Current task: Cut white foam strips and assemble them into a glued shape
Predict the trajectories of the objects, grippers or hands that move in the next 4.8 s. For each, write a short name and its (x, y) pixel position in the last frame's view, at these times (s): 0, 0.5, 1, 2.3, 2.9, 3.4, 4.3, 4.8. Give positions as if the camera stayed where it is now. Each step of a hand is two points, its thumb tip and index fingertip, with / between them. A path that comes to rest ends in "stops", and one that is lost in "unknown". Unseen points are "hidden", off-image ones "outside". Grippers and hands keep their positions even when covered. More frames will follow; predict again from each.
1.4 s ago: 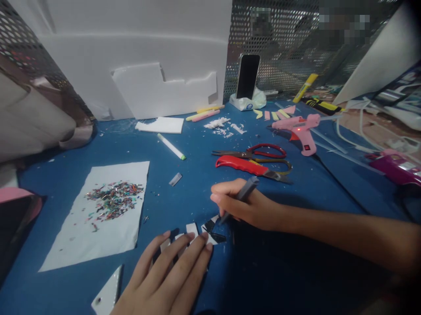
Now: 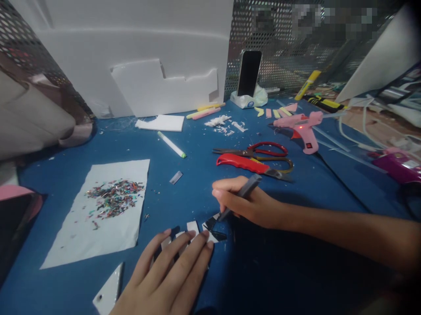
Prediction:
left hand: (194, 280)/(211, 249) (193, 280)/(210, 249) (192, 281)/(211, 248) (197, 284)/(212, 248) (201, 291)/(211, 249) (197, 285)/(211, 250) (211, 308)/(211, 248) (210, 308)/(211, 248)

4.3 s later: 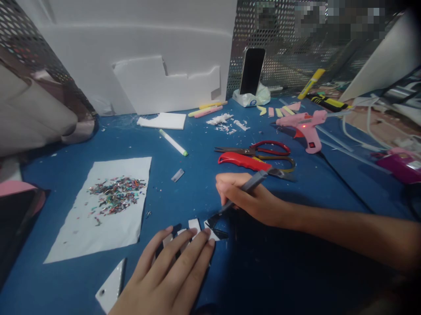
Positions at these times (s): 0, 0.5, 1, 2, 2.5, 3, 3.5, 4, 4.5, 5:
left hand: (212, 305)/(213, 246) (211, 305)/(212, 245) (212, 307)/(213, 247) (211, 305)/(213, 247) (212, 304)/(214, 247) (212, 307)/(213, 247) (212, 304)/(213, 246) (198, 281)/(213, 246) (199, 283)/(213, 246) (211, 304)/(213, 246)

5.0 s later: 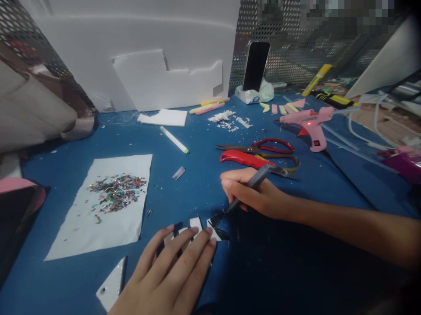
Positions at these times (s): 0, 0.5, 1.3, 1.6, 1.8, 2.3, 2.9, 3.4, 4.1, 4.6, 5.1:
right hand: (221, 183)/(236, 203) (221, 183)/(237, 204) (220, 184)/(236, 204) (220, 184)/(235, 204) (219, 185)/(234, 205) (218, 187)/(234, 206) (217, 191)/(234, 207) (216, 193)/(234, 207) (215, 202)/(234, 208) (215, 204)/(235, 208) (215, 206)/(233, 209)

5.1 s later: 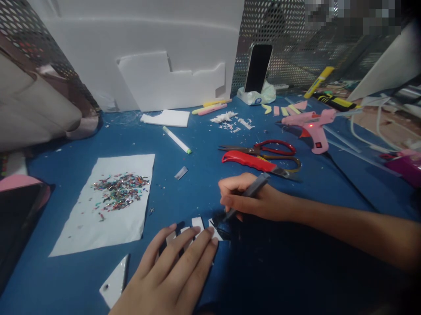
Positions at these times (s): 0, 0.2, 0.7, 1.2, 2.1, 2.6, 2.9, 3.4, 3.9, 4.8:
dark gray marker pen: (244, 196) (243, 196) (244, 198) (244, 198) (246, 194) (256, 194) (251, 195) stops
right hand: (217, 206)/(235, 210) (217, 208)/(234, 209) (217, 210)/(233, 211) (217, 214)/(231, 211) (225, 209)/(217, 197) (225, 192)/(239, 205) (221, 194)/(243, 205) (221, 191)/(243, 205) stops

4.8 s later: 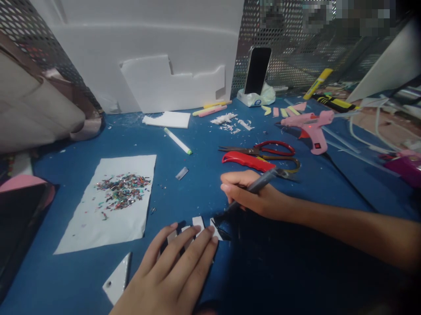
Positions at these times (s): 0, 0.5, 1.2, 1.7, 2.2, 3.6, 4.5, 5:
right hand: (221, 188)/(240, 204) (220, 187)/(240, 204) (221, 186)/(240, 204) (217, 195)/(239, 206) (215, 198)/(236, 207) (216, 206)/(237, 209) (216, 202)/(236, 210) (216, 201)/(236, 211)

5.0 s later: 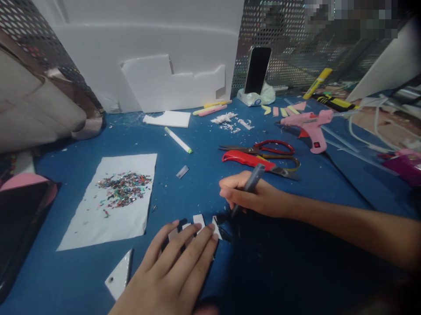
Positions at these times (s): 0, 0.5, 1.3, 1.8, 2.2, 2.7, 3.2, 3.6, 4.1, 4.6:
right hand: (217, 198)/(236, 209) (217, 194)/(236, 207) (217, 192)/(237, 207) (218, 191)/(239, 206) (218, 190)/(239, 206) (219, 188)/(239, 205) (218, 188)/(239, 205) (220, 198)/(237, 210) (216, 199)/(235, 209) (216, 200)/(232, 210)

